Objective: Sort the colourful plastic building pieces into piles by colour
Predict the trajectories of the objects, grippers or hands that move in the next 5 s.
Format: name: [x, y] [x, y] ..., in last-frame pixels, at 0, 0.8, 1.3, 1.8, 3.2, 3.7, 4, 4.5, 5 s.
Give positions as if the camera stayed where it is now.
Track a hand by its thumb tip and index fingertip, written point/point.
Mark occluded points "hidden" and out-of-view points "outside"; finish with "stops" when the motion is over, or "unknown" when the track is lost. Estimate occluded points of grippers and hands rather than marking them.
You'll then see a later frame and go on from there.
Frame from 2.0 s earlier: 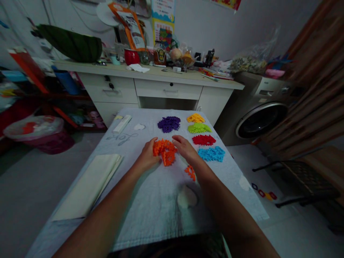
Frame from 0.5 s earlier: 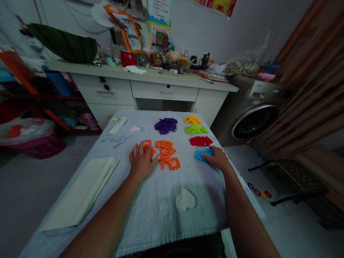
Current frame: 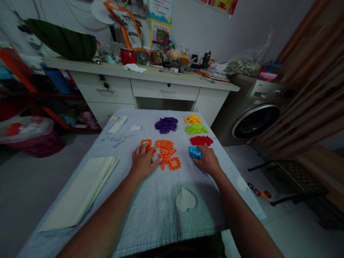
orange plastic building pieces: [166, 153] [166, 153] [166, 153] [166, 153] [166, 153] [166, 153] [162, 144] [162, 148] [165, 149]
blue plastic building pieces: [196, 153] [162, 153] [163, 154] [158, 154] [162, 160] [166, 159] [167, 157] [163, 155] [162, 159]
left hand: [159, 159]/[155, 150] [161, 160]/[152, 141] [154, 154]/[150, 146] [143, 151]/[141, 141] [157, 163]/[164, 161] [163, 169]/[163, 158] [162, 166]/[163, 161] [168, 168]/[167, 169] [150, 156]/[153, 151]
right hand: [195, 159]/[195, 148] [176, 146]/[175, 140] [178, 161]/[178, 150] [170, 148]/[171, 139] [166, 156]/[162, 152] [175, 156]/[169, 151] [178, 146]/[177, 143] [179, 142]/[179, 138] [173, 152]/[170, 138]

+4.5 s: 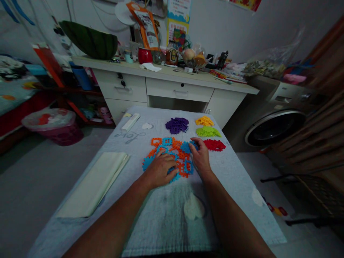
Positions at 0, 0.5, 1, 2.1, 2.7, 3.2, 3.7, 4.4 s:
orange plastic building pieces: [176, 150] [177, 151] [180, 147] [186, 145] stops
blue plastic building pieces: [174, 156] [173, 160] [173, 162] [176, 181] stops
red plastic building pieces: [215, 145] [215, 145] [215, 145] [210, 144] [208, 144] [187, 145] [172, 155] [175, 161]
left hand: [178, 170]/[176, 171] [160, 156]/[163, 152] [156, 154]/[156, 151] [156, 162]/[157, 159] [155, 160]/[152, 162] [156, 159]/[154, 159] unknown
right hand: [191, 145]/[190, 140] [183, 154]/[181, 140] [188, 151]/[188, 138] [208, 144]/[219, 139] [206, 147]/[210, 141] [187, 149]/[188, 144] [176, 154]/[175, 151] [189, 148]/[188, 153]

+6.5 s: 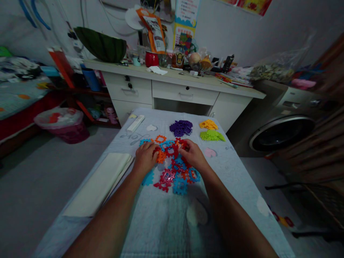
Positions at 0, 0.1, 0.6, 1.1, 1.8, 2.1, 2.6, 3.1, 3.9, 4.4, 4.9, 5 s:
red plastic building pieces: [174, 162] [173, 161] [168, 168] [168, 170] [168, 189] stops
lime green plastic building pieces: [212, 135] [212, 135] [212, 135] [212, 135] [212, 135] [210, 138] [212, 142] [174, 155] [182, 163] [173, 155] [174, 158] [173, 159]
left hand: [157, 152]/[159, 147] [156, 150]/[158, 146] [148, 148]/[155, 144] [152, 149]/[153, 142] [166, 161]/[168, 151] [165, 161]/[167, 151] [166, 161]/[166, 152] [159, 148]/[161, 140] [172, 163]/[173, 153] [163, 151]/[162, 145] [153, 147]/[149, 135] [155, 149]/[153, 139]
right hand: [179, 150]/[178, 144] [174, 152]/[175, 141] [160, 169]/[154, 163] [172, 163]/[170, 167] unknown

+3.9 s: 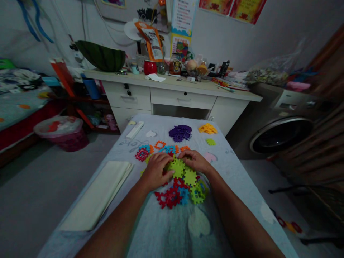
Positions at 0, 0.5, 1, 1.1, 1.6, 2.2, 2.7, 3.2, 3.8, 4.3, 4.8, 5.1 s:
lime green plastic building pieces: [181, 171] [172, 162] [173, 166] [173, 167] [168, 168] [182, 178] stops
purple plastic building pieces: [181, 133] [181, 133] [181, 133] [181, 133] [181, 133] [181, 133] [181, 133] [181, 133] [176, 133] [179, 135] [163, 167] [163, 167]
left hand: [171, 170]/[173, 160] [163, 158]/[162, 152] [152, 154]/[148, 142] [154, 156]/[152, 146] [160, 163]/[163, 146] [150, 161]/[157, 153] [160, 163]/[157, 154] [157, 158]/[153, 149] [158, 160]/[156, 153] [159, 159]/[156, 153] [152, 151]/[154, 150] [158, 154]/[155, 152]
right hand: [184, 162]/[180, 160] [189, 153]/[185, 151] [180, 167]/[176, 171] [179, 171]/[172, 175] [171, 166]/[167, 164] [179, 169]/[182, 174] [208, 145]/[209, 140] [181, 149]/[180, 142] [172, 137]/[178, 126] [183, 139]/[181, 134] [168, 139]/[171, 131] [170, 139]/[176, 128]

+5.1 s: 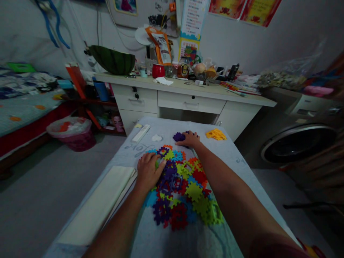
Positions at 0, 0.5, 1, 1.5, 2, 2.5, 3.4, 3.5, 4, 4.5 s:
purple plastic building pieces: [169, 176] [169, 176] [173, 175] [173, 179] [173, 179] [178, 176] [167, 173] [169, 170] [173, 174] [172, 174]
left hand: [164, 161]/[161, 158] [164, 162]/[161, 158] [162, 159]/[162, 158] [165, 161]/[163, 157] [163, 160]/[162, 155] [178, 182]/[177, 165] [158, 160]/[161, 161] [161, 160]/[163, 160] [170, 171]/[172, 172] [166, 168]/[161, 159]
right hand: [176, 144]/[183, 133] [191, 145]/[190, 137] [175, 167]/[172, 159] [177, 142]/[176, 135] [184, 146]/[183, 141] [180, 201]/[179, 174] [171, 193]/[169, 183] [176, 186]/[174, 178] [178, 169]/[172, 162] [178, 189]/[173, 172]

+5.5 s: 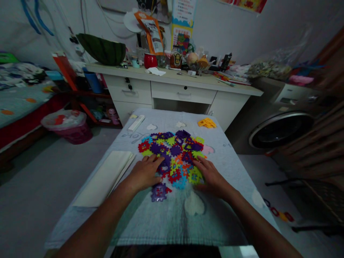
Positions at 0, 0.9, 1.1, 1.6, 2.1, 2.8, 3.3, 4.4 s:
purple plastic building pieces: [169, 156] [171, 151] [170, 152] [171, 148] [166, 146] [168, 148] [171, 148] [163, 145]
left hand: [159, 178]/[165, 159] [163, 192]/[167, 161] [159, 208]/[166, 166] [167, 177]/[167, 160] [164, 152]/[162, 139] [165, 134]/[166, 129] [161, 139]/[155, 134] [146, 131]/[151, 131]
right hand: [197, 189]/[193, 162] [179, 161]/[182, 142] [175, 193]/[173, 160] [176, 171]/[175, 162] [172, 151]/[168, 142] [166, 157]/[166, 143] [183, 134]/[189, 125] [166, 138]/[164, 129]

